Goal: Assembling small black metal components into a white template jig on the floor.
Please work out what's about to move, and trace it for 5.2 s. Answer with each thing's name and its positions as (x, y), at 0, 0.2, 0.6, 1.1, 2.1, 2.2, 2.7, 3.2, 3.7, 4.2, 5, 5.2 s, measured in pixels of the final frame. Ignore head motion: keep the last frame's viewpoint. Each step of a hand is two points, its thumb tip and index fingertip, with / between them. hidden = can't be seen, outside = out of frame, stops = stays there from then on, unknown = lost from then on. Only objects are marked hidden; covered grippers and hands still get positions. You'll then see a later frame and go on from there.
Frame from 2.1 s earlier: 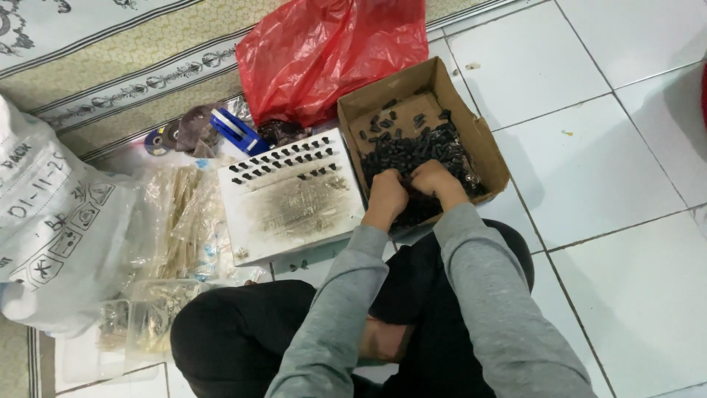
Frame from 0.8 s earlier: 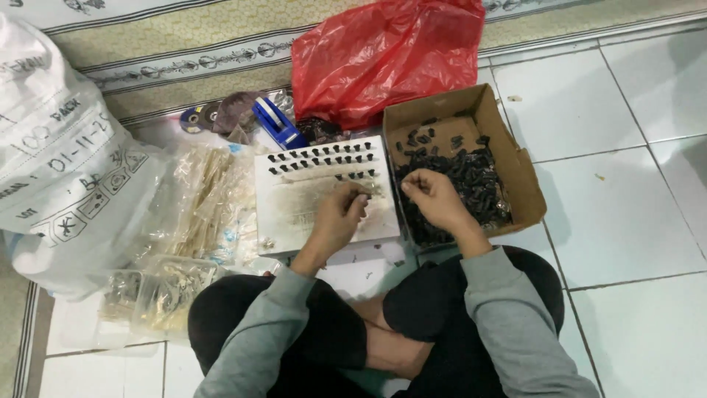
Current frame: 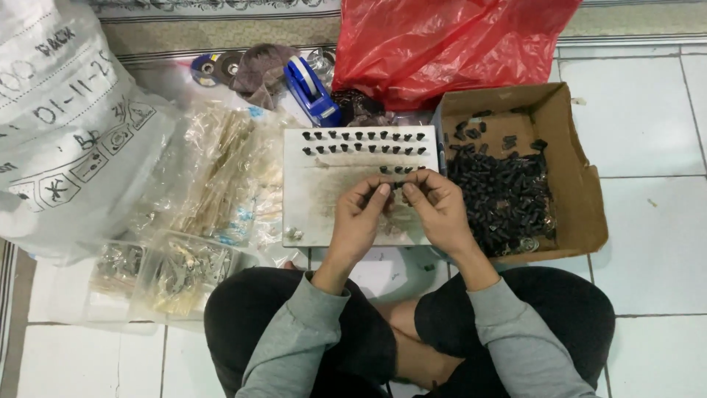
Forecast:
small black metal clip: (395, 186) (397, 185) (398, 185) (398, 192) (372, 172) stops
left hand: (386, 184)/(395, 182) (389, 185)/(396, 183) (390, 184)/(396, 181) (393, 185)/(399, 182) (364, 200)/(357, 176) (368, 201)/(359, 176) (369, 205)/(362, 180) (369, 210)/(356, 180) (384, 300)/(390, 282) (398, 374)/(405, 360) (436, 311)/(434, 299) (467, 233)/(468, 236)
right hand: (407, 184)/(403, 188) (408, 182)/(403, 186) (407, 184)/(402, 191) (402, 189)/(399, 193) (376, 173)/(376, 170) (376, 172)/(376, 171) (375, 178)/(374, 170) (394, 202)/(394, 192) (401, 310)/(402, 313) (471, 351)/(483, 339) (494, 227)/(494, 217) (467, 219)/(460, 222)

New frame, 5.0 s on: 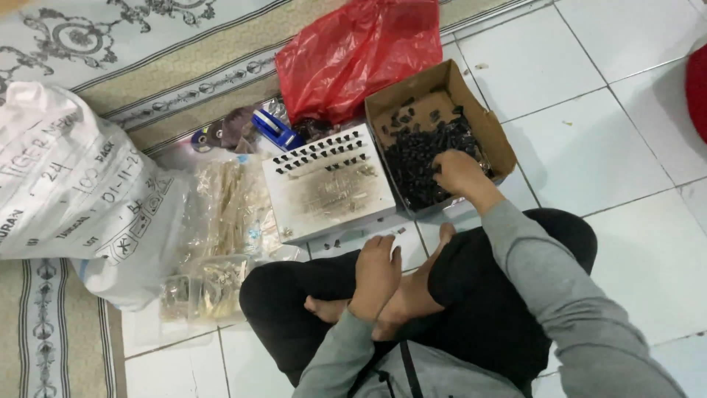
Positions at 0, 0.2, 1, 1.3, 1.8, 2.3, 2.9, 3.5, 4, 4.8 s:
small black metal clip: hidden hidden hidden hidden hidden (385, 179) (346, 196) (344, 200) (346, 199) (328, 162)
left hand: (396, 246)/(394, 240) (417, 189)/(418, 191) (420, 179)/(423, 174) (421, 180)/(424, 177) (428, 171)/(429, 175) (339, 211)/(340, 204) (335, 201)/(333, 194) (339, 202)/(339, 196) (339, 201)/(339, 195) (313, 187)/(306, 173)
right hand: (434, 176)/(435, 169) (420, 180)/(417, 184) (435, 173)/(436, 171) (433, 177)/(436, 173) (440, 159)/(443, 162) (388, 180)/(383, 180) (346, 191)/(344, 195) (344, 196)/(343, 199) (346, 199)/(343, 202) (325, 161)/(324, 160)

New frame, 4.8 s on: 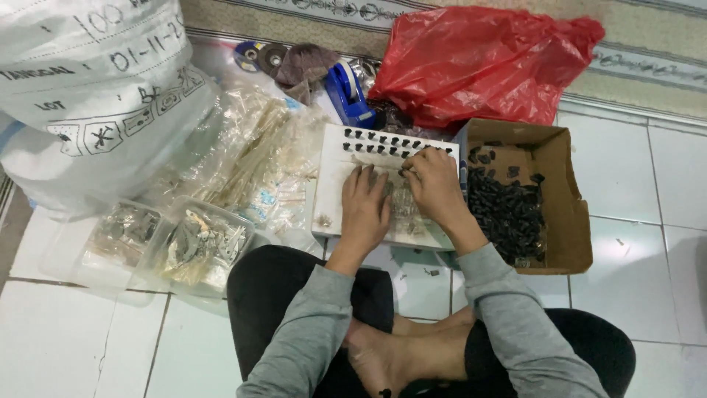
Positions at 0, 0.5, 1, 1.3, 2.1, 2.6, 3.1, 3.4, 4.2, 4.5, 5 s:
left hand: (387, 195)/(386, 174) (388, 194)/(384, 169) (390, 195)/(384, 170) (388, 201)/(383, 178) (491, 229)/(492, 231) (477, 213)/(477, 218) (476, 219)/(475, 218) (471, 224)/(470, 226) (492, 207)/(487, 199) (482, 212)/(479, 214) (472, 218)/(473, 223)
right hand: (406, 171)/(405, 168) (394, 170)/(395, 167) (399, 175)/(398, 163) (461, 194)/(462, 185) (489, 234)/(485, 227) (497, 231)/(490, 214) (500, 234)/(494, 218) (495, 231)/(487, 219) (493, 223)/(486, 218) (487, 225)/(483, 213) (497, 239)/(491, 232)

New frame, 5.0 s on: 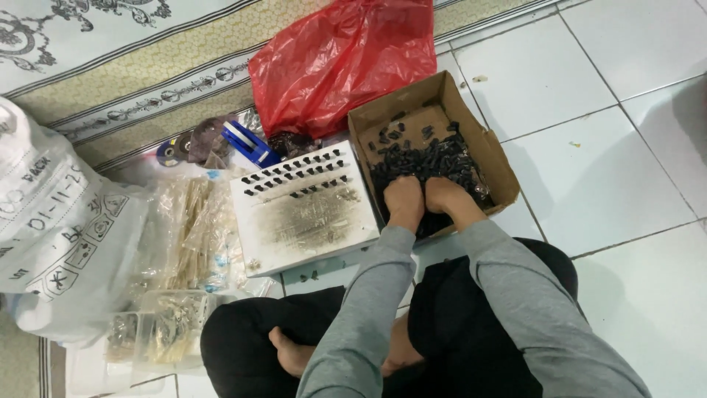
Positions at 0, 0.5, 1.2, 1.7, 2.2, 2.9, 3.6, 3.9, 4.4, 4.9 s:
small black metal clip: hidden hidden hidden (427, 175) (314, 222) (305, 226) (308, 227) (302, 221) (289, 195) (294, 195)
left hand: (407, 194)/(410, 198) (407, 200)/(409, 201) (410, 201)/(415, 200) (395, 192)/(399, 190) (292, 237)/(295, 227) (303, 226)/(306, 221) (302, 229)/(305, 222) (296, 225)/(298, 216) (277, 234)/(266, 210) (279, 234)/(268, 208)
right hand: (433, 204)/(430, 198) (431, 198)/(423, 190) (425, 189)/(427, 189) (424, 177)/(428, 178) (318, 220)/(316, 220) (312, 222)/(311, 224) (316, 225)/(315, 226) (308, 222)/(310, 221) (294, 195)/(294, 191) (299, 195)/(298, 191)

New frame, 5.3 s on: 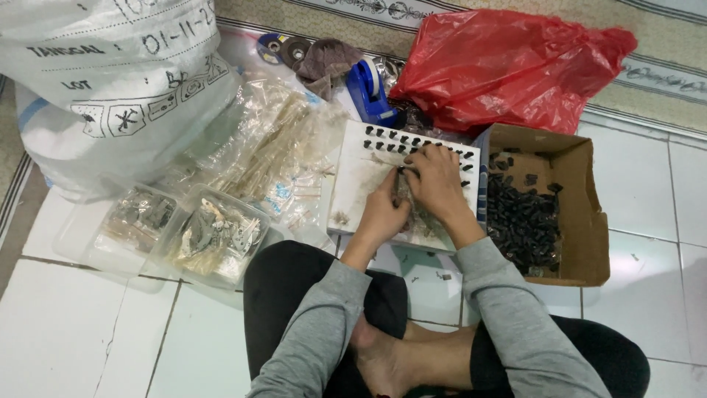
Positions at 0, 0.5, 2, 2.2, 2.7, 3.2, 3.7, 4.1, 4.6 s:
small black metal clip: hidden hidden hidden hidden (525, 221) (468, 210) (435, 200) (432, 202) (435, 207)
left hand: (411, 207)/(400, 173) (417, 207)/(410, 219) (515, 231)/(514, 226) (505, 232)/(506, 230) (510, 227)/(508, 231) (431, 213)/(433, 203) (423, 201)/(424, 196) (425, 200)/(428, 199) (431, 207)/(433, 202)
right hand: (408, 172)/(409, 165) (508, 201)/(509, 195) (514, 228)/(510, 228) (506, 231)/(505, 230) (529, 225)/(523, 220) (465, 215)/(467, 202) (444, 200)/(448, 192) (442, 203)/(446, 196) (442, 209)/(443, 204)

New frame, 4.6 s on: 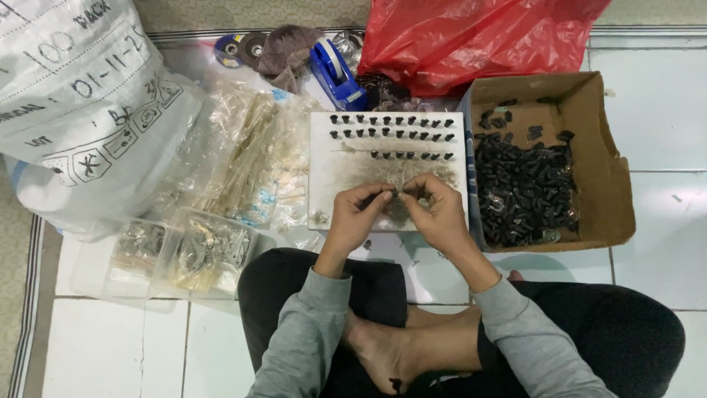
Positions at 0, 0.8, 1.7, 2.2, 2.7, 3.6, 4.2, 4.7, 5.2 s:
small black metal clip: (395, 193) (367, 158) (359, 152) stops
small black metal clip: hidden hidden hidden hidden hidden hidden hidden (541, 172) (423, 196)
small black metal piece: hidden hidden hidden hidden hidden hidden hidden (490, 191) (406, 198)
left hand: (392, 193)/(395, 187) (353, 182)/(346, 162) (360, 186)/(348, 157) (364, 182)/(356, 166) (430, 207)/(428, 205) (499, 199)/(501, 198) (496, 203)/(497, 206) (493, 193)/(491, 190) (402, 199)/(409, 193)
right hand: (404, 193)/(404, 189) (378, 158)/(379, 155) (367, 157)/(367, 147) (382, 152)/(382, 141) (538, 208)/(542, 197) (521, 203)/(514, 196) (522, 196)/(517, 204) (545, 177)/(537, 176) (428, 198)/(425, 195)

